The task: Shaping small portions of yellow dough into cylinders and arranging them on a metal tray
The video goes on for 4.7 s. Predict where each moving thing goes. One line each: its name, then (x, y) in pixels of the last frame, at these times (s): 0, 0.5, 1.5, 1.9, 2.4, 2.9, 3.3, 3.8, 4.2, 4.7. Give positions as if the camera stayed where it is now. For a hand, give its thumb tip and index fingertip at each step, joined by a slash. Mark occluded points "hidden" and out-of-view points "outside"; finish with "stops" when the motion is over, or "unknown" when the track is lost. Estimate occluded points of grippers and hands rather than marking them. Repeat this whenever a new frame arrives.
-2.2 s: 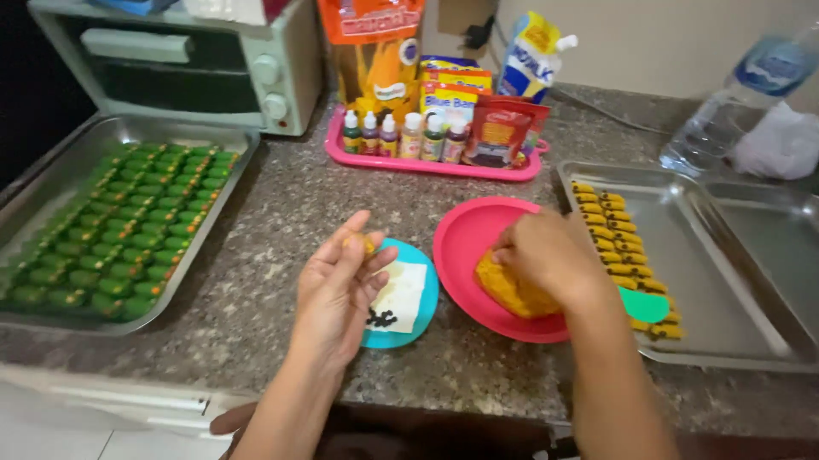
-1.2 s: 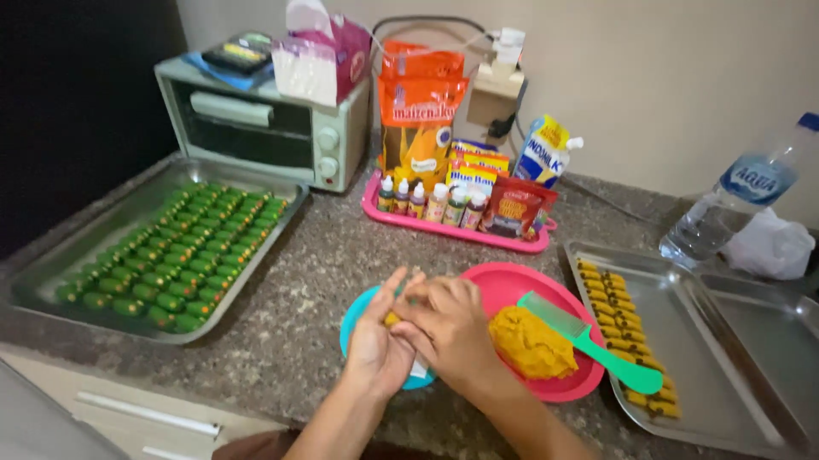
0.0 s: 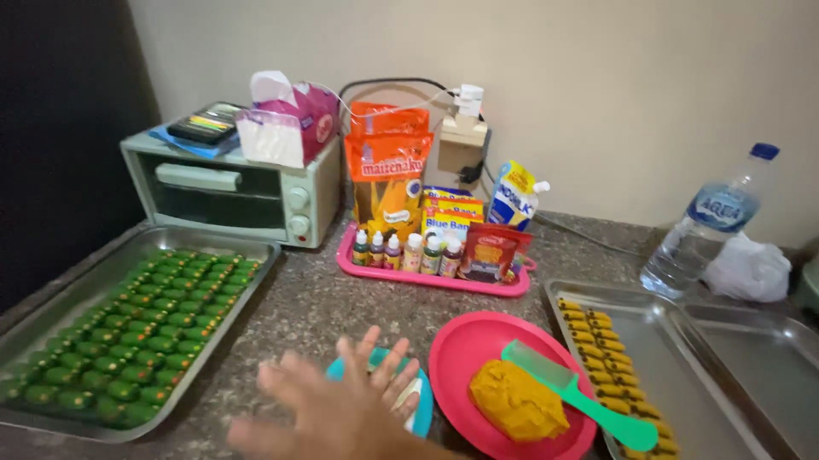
green plastic comb: (576, 394) (576, 394) (576, 394) (576, 394) (576, 394) (576, 394) (576, 394) (570, 392) (574, 373) (450, 410)
small yellow dough piece: hidden hidden (349, 421) (307, 405) (353, 411) (360, 418) (366, 425) (586, 363) (601, 353) (469, 360)
right hand: (323, 438)/(277, 360) (324, 397)/(293, 333) (335, 391)/(318, 311) (311, 417)/(293, 396) (333, 363)/(321, 328) (327, 403)/(320, 324) (364, 430)/(359, 408) (582, 370)/(595, 365) (593, 359)/(601, 353) (462, 371)/(463, 356)

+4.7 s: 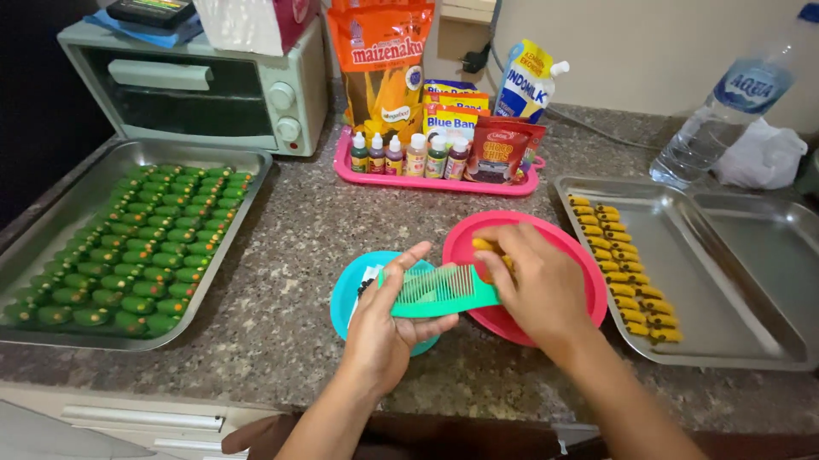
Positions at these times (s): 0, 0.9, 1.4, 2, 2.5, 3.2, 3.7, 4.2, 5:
green plastic comb: (468, 290) (465, 289) (468, 277) (472, 288) (451, 279) (566, 259) stops
small yellow dough piece: (485, 245) hidden hidden hidden (417, 265) (533, 229) (391, 286) (378, 292) (311, 275)
left hand: (398, 263)/(427, 247) (413, 277)/(422, 262) (373, 267)/(410, 253) (406, 269)/(422, 264) (393, 263)/(419, 254) (383, 267)/(397, 245) (371, 265)/(405, 233) (344, 253)/(403, 237) (288, 244)/(331, 209)
right hand: (478, 256)/(478, 242) (388, 245)/(371, 208) (360, 261)/(344, 201) (370, 219)/(377, 193) (424, 271)/(410, 253) (541, 227)/(547, 233) (397, 295)/(390, 276) (378, 314)/(364, 272) (387, 298)/(391, 293)

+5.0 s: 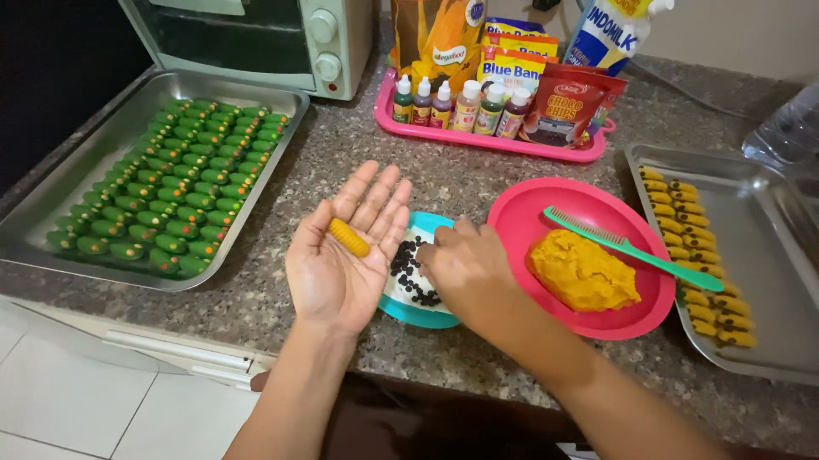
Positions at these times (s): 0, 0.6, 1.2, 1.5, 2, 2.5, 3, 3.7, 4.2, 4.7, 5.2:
small yellow dough piece: (348, 236) (389, 248) (417, 265) (414, 264) (354, 242) (388, 253) (370, 243) (354, 241) (355, 243) (359, 243) (368, 244)
dark chocolate chip: hidden (430, 233) hidden hidden hidden (383, 239) (364, 229) (347, 229) (350, 230) (350, 229) (361, 231)
left hand: (325, 200)/(374, 164) (379, 214)/(418, 187) (417, 237)/(450, 208) (412, 229)/(443, 201) (351, 206)/(375, 171) (376, 223)/(404, 175) (351, 214)/(379, 175) (330, 211)/(357, 169) (334, 213)/(365, 171) (336, 216)/(363, 176) (347, 218)/(372, 175)
right hand: (424, 265)/(429, 260) (437, 236)/(432, 232) (427, 254)/(425, 251) (420, 249)/(420, 243) (435, 247)/(436, 241) (424, 254)/(432, 252) (423, 260)/(425, 256) (415, 269)/(416, 256) (419, 269)/(424, 266) (433, 257)/(434, 254) (425, 264)/(428, 266)

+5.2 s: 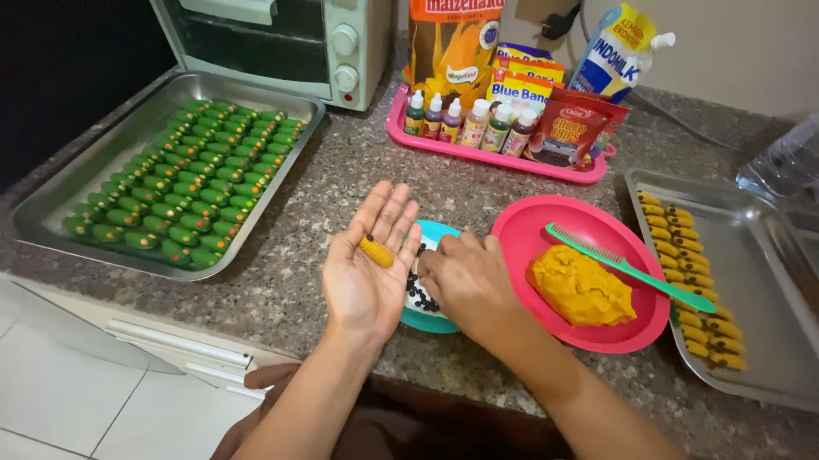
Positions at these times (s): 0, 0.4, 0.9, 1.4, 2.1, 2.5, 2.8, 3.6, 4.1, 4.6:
small yellow dough piece: (376, 250) (394, 259) (408, 267) (401, 262) (411, 268) (411, 267) (401, 261) (782, 296) (741, 371) (760, 375)
dark chocolate chip: (370, 238) (389, 246) hidden hidden (400, 266) (402, 265) (392, 257) hidden hidden hidden
left hand: (358, 224)/(384, 184) (379, 232)/(394, 199) (399, 241)/(408, 208) (397, 244)/(420, 200) (387, 249)/(420, 200) (383, 249)/(420, 199) (352, 247)/(388, 188) (367, 235)/(417, 203) (377, 232)/(421, 210) (376, 232)/(424, 211)
right hand: (428, 274)/(431, 276) (431, 252)/(433, 246) (414, 265)/(424, 267) (404, 273)/(414, 252) (397, 281)/(411, 258) (401, 276)/(410, 258) (399, 279)/(406, 257) (791, 302)/(776, 300) (771, 380)/(761, 374) (764, 348)/(756, 330)

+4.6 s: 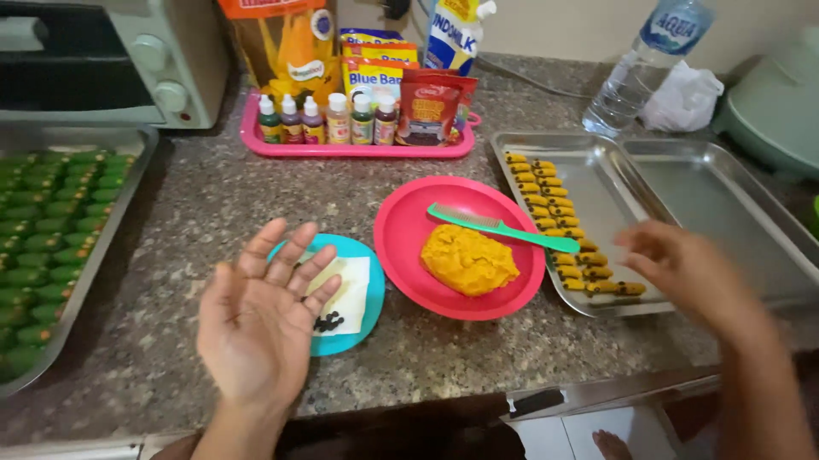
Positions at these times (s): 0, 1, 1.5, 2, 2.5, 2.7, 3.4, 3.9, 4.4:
small yellow dough piece: hidden hidden hidden hidden (464, 219) (426, 224) (321, 242) (350, 256) (349, 258)
left hand: (223, 265)/(284, 225) (253, 252)/(299, 223) (264, 254)/(308, 226) (278, 255)/(320, 229) (336, 212)/(371, 192) (369, 189)/(409, 176) (291, 192)/(345, 172) (356, 227)/(359, 192) (351, 223)/(363, 195)
right hand: (621, 264)/(613, 250) (464, 266)/(471, 245) (465, 262)/(463, 248) (466, 267)/(463, 250) (464, 224)/(457, 204) (429, 225)/(415, 207) (377, 202)/(376, 196) (464, 263)/(463, 252) (471, 258)/(472, 252)

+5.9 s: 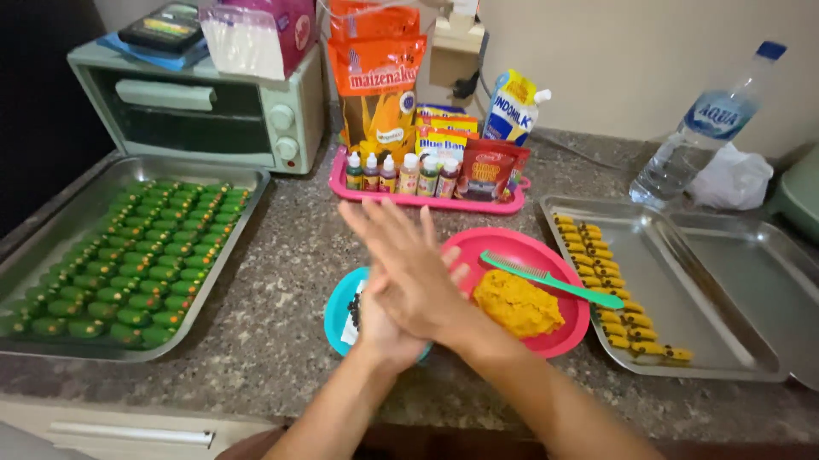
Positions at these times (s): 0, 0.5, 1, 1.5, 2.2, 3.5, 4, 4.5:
left hand: (388, 280)/(430, 230) (366, 261)/(407, 227) (346, 250)/(406, 228) (360, 278)/(358, 222) (331, 245)/(378, 229) (381, 251)/(386, 218) (349, 233)/(421, 224) (343, 247)/(385, 214)
right hand: (372, 311)/(341, 217) (391, 262)/(337, 188) (360, 271)/(342, 190) (370, 312)/(332, 207) (368, 271)/(368, 261) (409, 231)/(387, 201) (384, 311)/(354, 214) (379, 362)/(326, 257)

